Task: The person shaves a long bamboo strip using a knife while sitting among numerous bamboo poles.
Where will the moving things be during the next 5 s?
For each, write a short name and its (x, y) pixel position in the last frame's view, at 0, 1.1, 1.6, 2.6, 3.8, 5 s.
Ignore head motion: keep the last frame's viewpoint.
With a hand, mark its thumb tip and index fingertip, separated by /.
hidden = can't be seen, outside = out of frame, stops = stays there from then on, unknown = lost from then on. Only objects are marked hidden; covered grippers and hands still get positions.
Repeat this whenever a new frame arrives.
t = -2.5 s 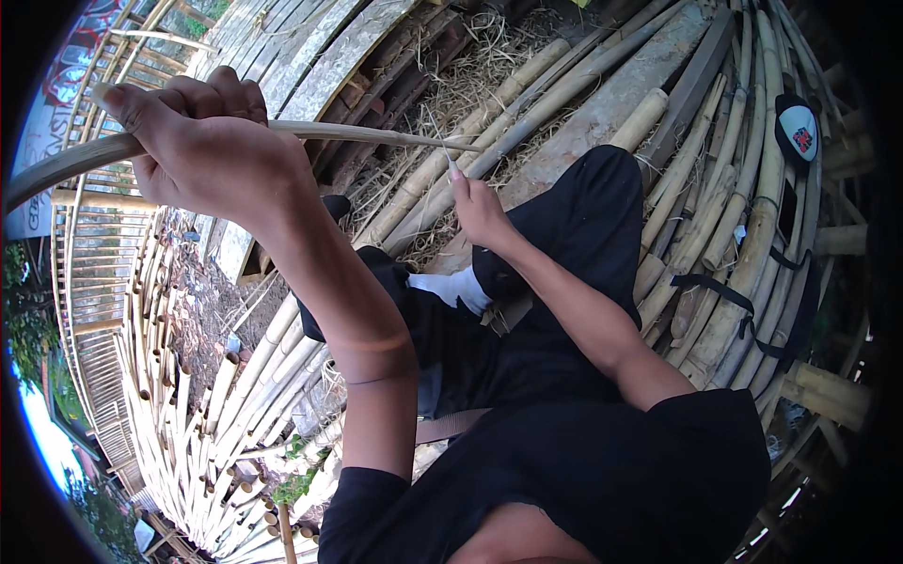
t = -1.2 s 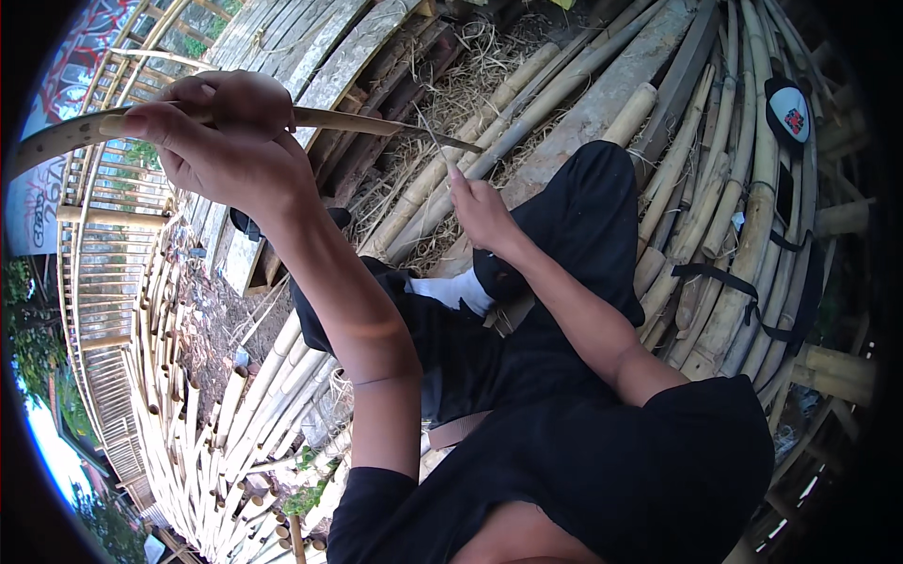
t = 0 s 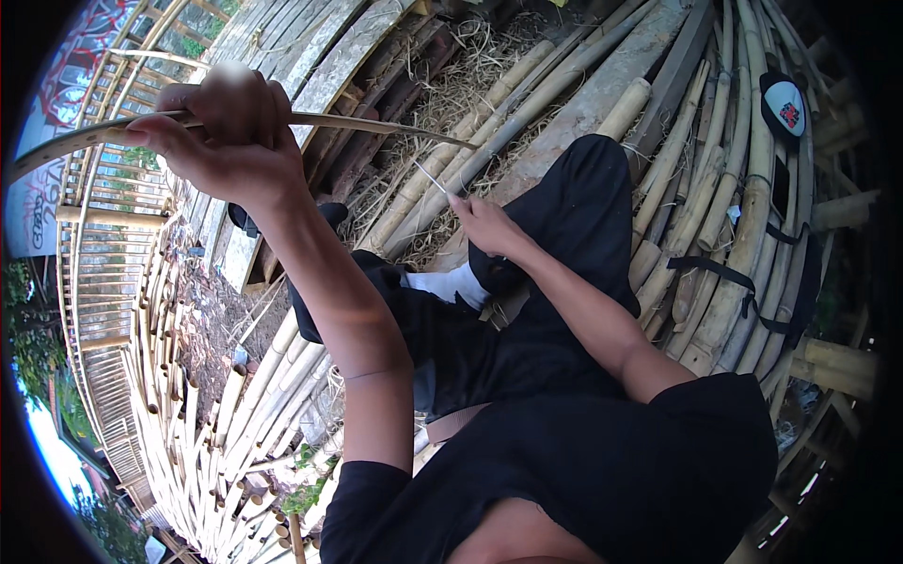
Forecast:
long thin bamboo strip: (299, 118) (304, 111) (297, 121) (298, 124) (305, 129) (294, 99)
knife: (440, 186) (445, 138) (405, 134) (416, 133) (418, 141) (438, 139)
left hand: (119, 157)/(221, 110) (120, 155)/(224, 96) (117, 163)/(215, 109) (117, 170)/(224, 104) (116, 188)/(217, 127) (97, 141)/(187, 106)
right hand: (454, 195)/(471, 226) (459, 161)/(473, 175) (433, 164)/(446, 177) (439, 163)/(449, 180) (441, 169)/(454, 185) (450, 161)/(457, 175)

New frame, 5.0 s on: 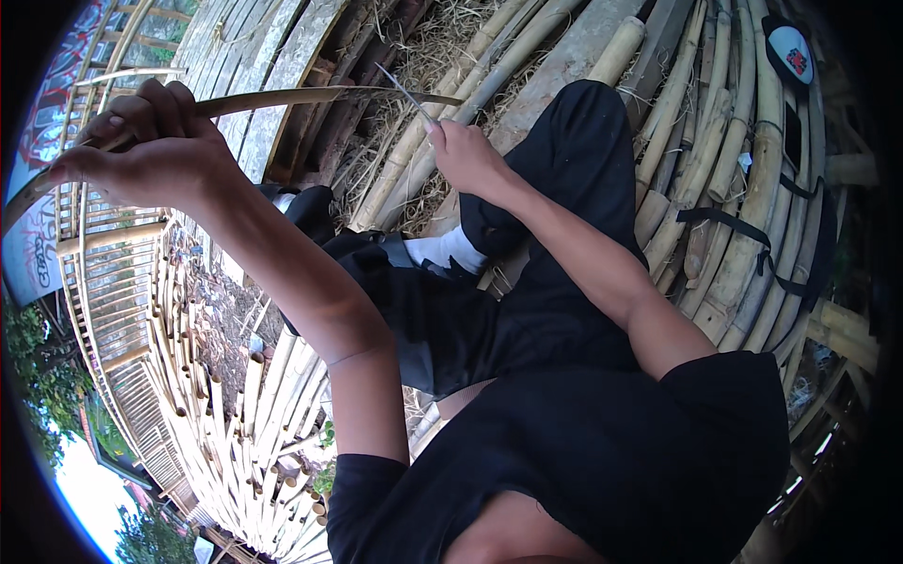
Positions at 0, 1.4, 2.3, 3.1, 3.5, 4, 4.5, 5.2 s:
long thin bamboo strip: (233, 103) (221, 113) (218, 119) (217, 119) (217, 122) (211, 133) (203, 147) (163, 223)
knife: (415, 104) (373, 98) (384, 97) (411, 95) (406, 90) (425, 101) (437, 110) (425, 134)
left hand: (56, 208)/(127, 144) (56, 210)/(126, 161) (56, 222)/(132, 171) (59, 220)/(132, 169) (64, 226)/(126, 172) (60, 236)/(121, 185) (57, 267)/(110, 200) (73, 412)/(114, 359)
right hand: (430, 126)/(441, 139) (399, 121)/(415, 137) (406, 121)/(420, 135) (428, 117)/(437, 126) (422, 110)/(433, 118) (438, 123)/(446, 127) (448, 125)/(459, 134) (437, 148)/(451, 160)

